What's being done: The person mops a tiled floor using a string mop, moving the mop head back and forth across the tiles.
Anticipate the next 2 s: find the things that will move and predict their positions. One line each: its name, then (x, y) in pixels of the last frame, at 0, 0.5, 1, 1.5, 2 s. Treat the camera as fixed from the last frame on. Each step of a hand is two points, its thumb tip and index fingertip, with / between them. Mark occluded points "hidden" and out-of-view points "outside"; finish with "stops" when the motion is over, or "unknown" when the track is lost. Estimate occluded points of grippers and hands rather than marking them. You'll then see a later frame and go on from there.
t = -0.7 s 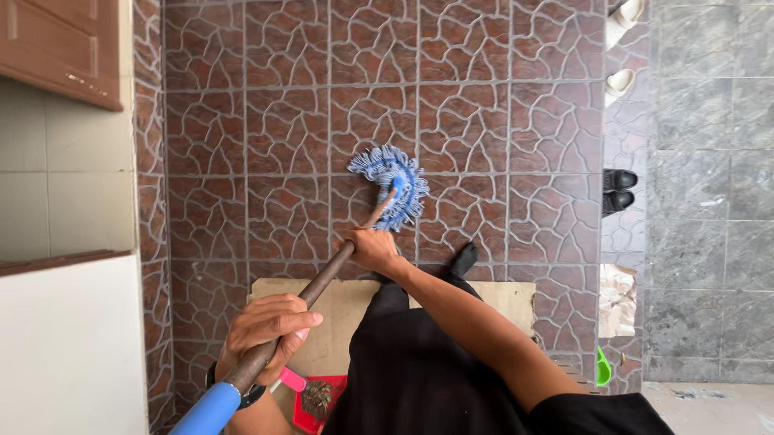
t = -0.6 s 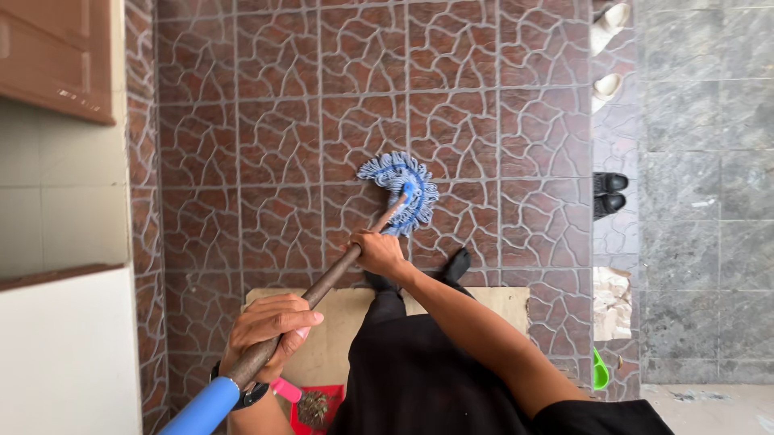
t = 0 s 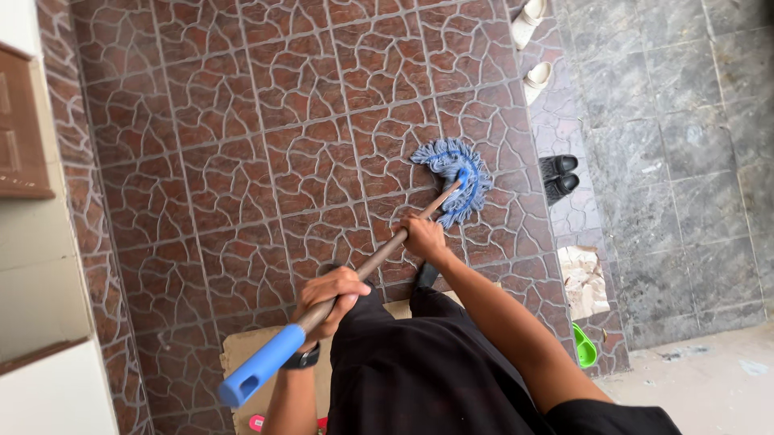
blue string mop with brown handle: (393, 244) (421, 206) (281, 223) (142, 265) (128, 216)
left hand: (356, 290)/(365, 287) (384, 249)/(389, 247) (201, 270)/(205, 266) (44, 335)/(48, 321) (52, 256)/(54, 228)
right hand: (397, 232)/(397, 227) (427, 201)/(436, 198) (309, 217)/(316, 218) (175, 259)/(195, 257) (152, 232)/(173, 228)

